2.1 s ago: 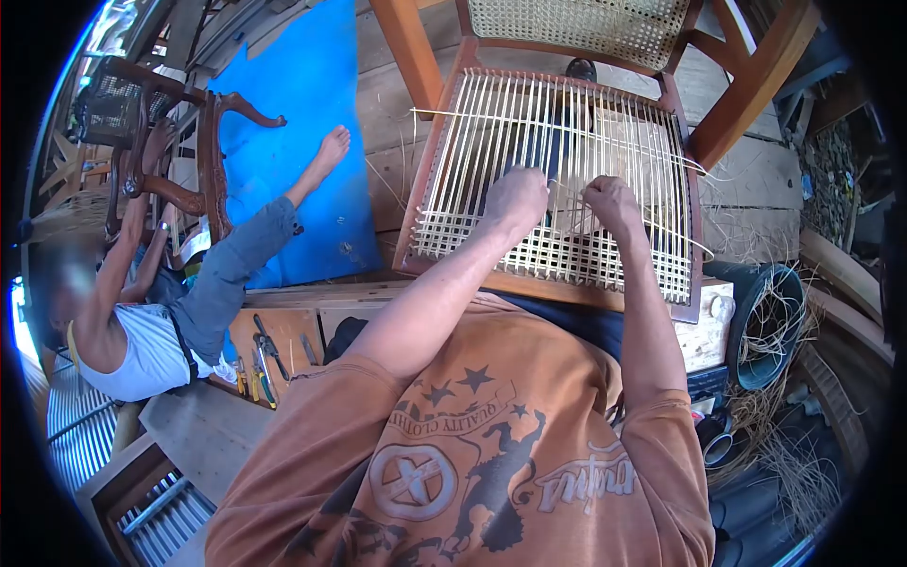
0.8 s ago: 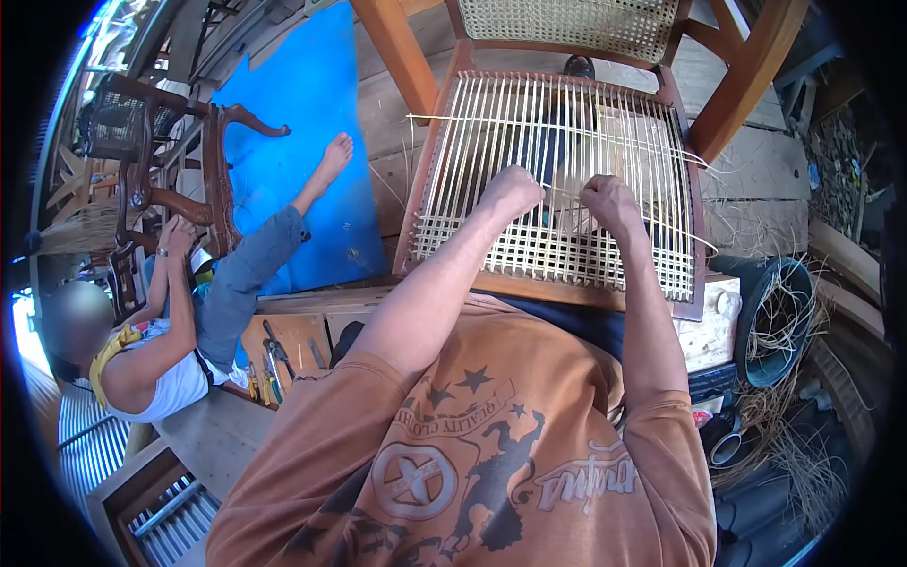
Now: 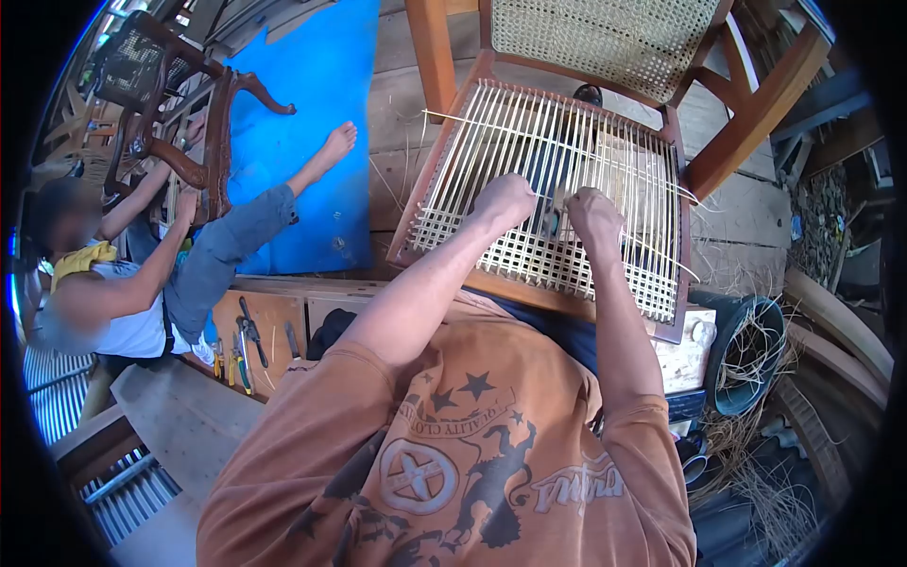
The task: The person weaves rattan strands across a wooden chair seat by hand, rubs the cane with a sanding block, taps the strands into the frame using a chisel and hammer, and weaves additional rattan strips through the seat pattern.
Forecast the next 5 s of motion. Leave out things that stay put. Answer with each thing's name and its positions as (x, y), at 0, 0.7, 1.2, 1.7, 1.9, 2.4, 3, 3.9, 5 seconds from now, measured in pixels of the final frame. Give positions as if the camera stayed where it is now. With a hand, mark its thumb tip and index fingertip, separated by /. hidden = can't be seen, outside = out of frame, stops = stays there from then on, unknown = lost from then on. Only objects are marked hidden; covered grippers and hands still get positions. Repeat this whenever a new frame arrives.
thin pale rattan strand: (581, 215) (573, 212) (575, 214) (570, 211) (568, 210) (560, 208) (545, 207) stops
left hand: (523, 197)/(524, 202) (519, 200)/(517, 201) (523, 201)/(525, 190) (523, 186)/(521, 187) (524, 206)/(516, 207) (524, 206)/(517, 204) (405, 150)/(404, 148) (514, 203)/(506, 205) (497, 199)/(495, 203)
right hand: (572, 197)/(579, 209) (578, 205)/(574, 209) (584, 209)/(571, 207) (570, 211)/(577, 211) (577, 211)/(574, 211) (568, 209)/(571, 209) (568, 188)/(572, 179) (560, 199)/(562, 203) (555, 200)/(552, 201)

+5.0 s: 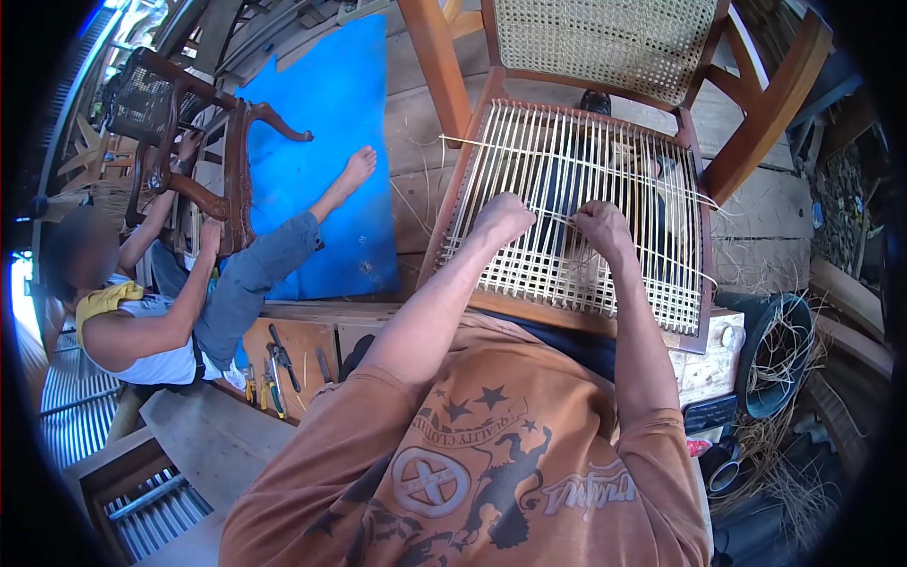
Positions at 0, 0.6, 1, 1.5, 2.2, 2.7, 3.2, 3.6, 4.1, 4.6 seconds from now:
thin pale rattan strand: (570, 220) (562, 217) (554, 214) (555, 215) (563, 208) (561, 208) (558, 213) (553, 211) (540, 213) (539, 203)
left hand: (521, 220)/(519, 224) (514, 215)/(511, 222) (509, 212)/(507, 216) (517, 209)/(515, 210) (513, 206)/(512, 208) (517, 209)/(515, 210) (471, 189)/(469, 191) (465, 196)/(465, 195) (385, 170)/(384, 171) (509, 213)/(506, 214)
right hand: (578, 218)/(575, 219) (569, 213)/(572, 216) (559, 209)/(565, 213) (556, 208)/(566, 210) (556, 210)/(575, 193) (538, 217)/(569, 189) (549, 218)/(557, 194) (556, 210)/(561, 191) (472, 182)/(476, 184) (541, 201)/(546, 205)

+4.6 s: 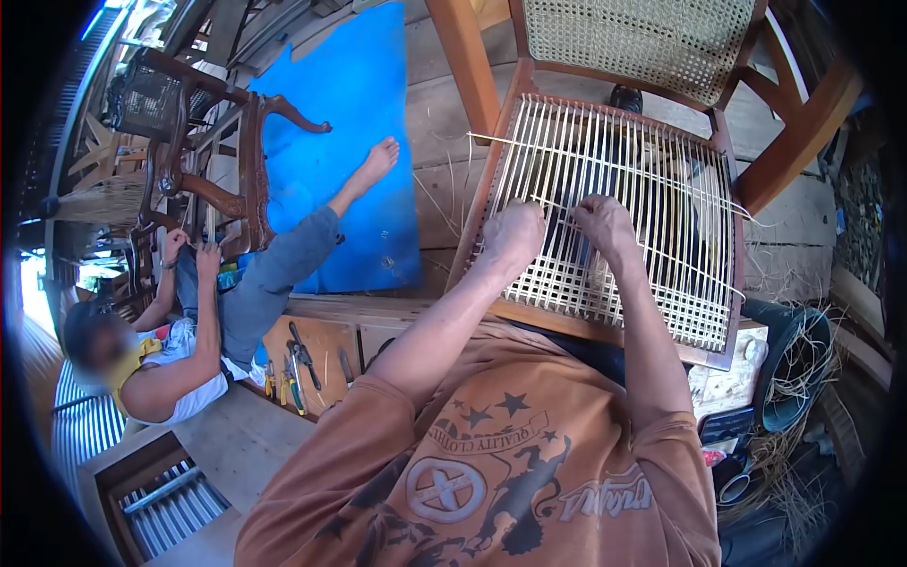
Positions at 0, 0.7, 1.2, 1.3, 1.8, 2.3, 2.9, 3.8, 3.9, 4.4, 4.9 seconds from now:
thin pale rattan strand: (574, 211) (581, 216) (572, 216) (569, 218) (567, 218) (565, 220) (561, 218) (557, 218) (559, 218) (553, 215) (552, 220)
left hand: (543, 221)/(539, 221) (539, 222)/(534, 227) (532, 216)/(528, 222) (530, 218)/(526, 224) (527, 218)/(523, 223) (521, 221)/(517, 226) (509, 219)/(508, 222) (504, 216)/(502, 218) (505, 217)/(505, 217) (504, 209)/(504, 207) (404, 186)/(407, 182)
right hand: (576, 209)/(580, 213) (592, 218)/(588, 220) (581, 216)/(581, 218) (577, 213)/(577, 219) (574, 215)/(573, 220) (572, 214)/(568, 220) (568, 208)/(572, 218) (564, 213)/(558, 214) (561, 210)/(556, 214) (548, 213)/(555, 214) (540, 192)/(542, 190)

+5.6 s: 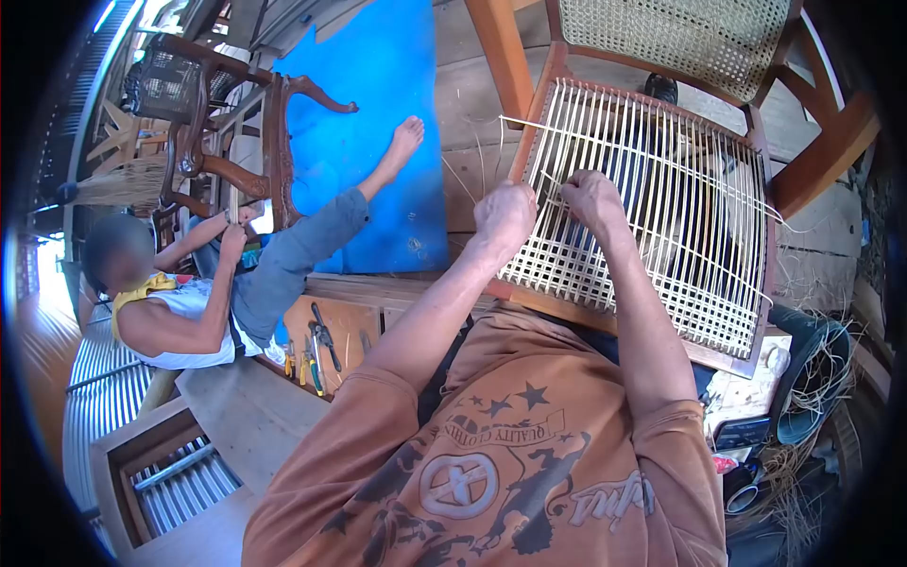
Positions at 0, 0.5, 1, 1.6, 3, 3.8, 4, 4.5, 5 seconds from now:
thin pale rattan strand: (581, 210) (590, 215) (596, 213) (593, 211) (603, 216) (592, 210) (596, 212) (617, 220) (656, 235)
left hand: (531, 204)/(529, 203) (525, 199)/(520, 205) (528, 201)/(523, 205) (523, 196)/(517, 199) (524, 191)/(515, 191) (517, 191)/(517, 182) (516, 189)/(515, 186) (436, 197)/(433, 183) (491, 198)/(487, 205)
right hand: (563, 188)/(567, 192) (568, 194)/(567, 193) (570, 198)/(568, 197) (563, 187)/(562, 191) (564, 190)/(564, 192) (551, 186)/(550, 188) (539, 185)/(547, 190) (687, 185)/(688, 177) (778, 283)/(775, 291)

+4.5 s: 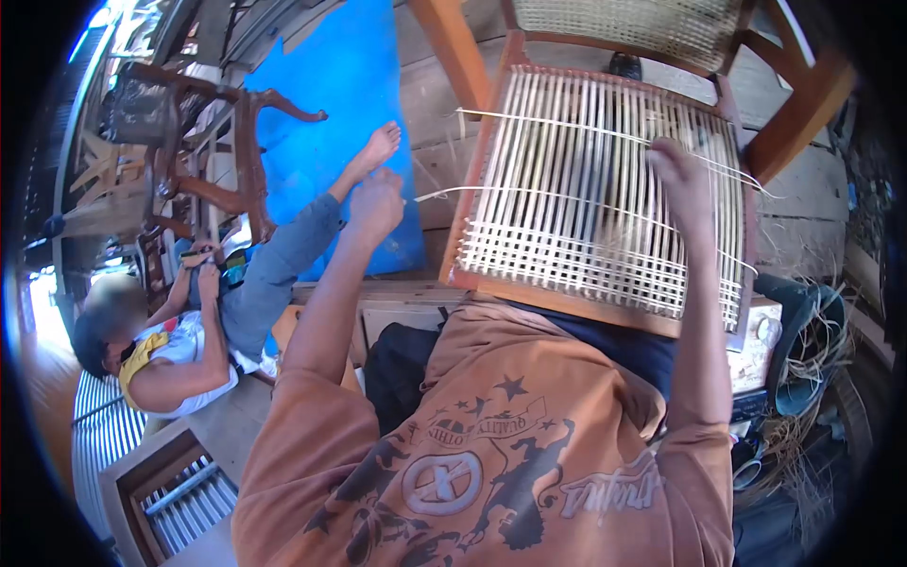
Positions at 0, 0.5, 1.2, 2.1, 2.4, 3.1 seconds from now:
thin pale rattan strand: (584, 201) (624, 213) (605, 218) (598, 217) (599, 216) (620, 224)
left hand: (400, 196)/(396, 182) (452, 192)/(450, 199) (447, 208)/(447, 201) (436, 201)/(440, 196) (434, 208)/(439, 204) (435, 176)/(432, 176)
right hand: (648, 157)/(650, 149) (760, 251)/(759, 260) (794, 276)/(794, 279) (773, 309)/(771, 304) (763, 306)/(762, 298) (777, 352)/(773, 352)

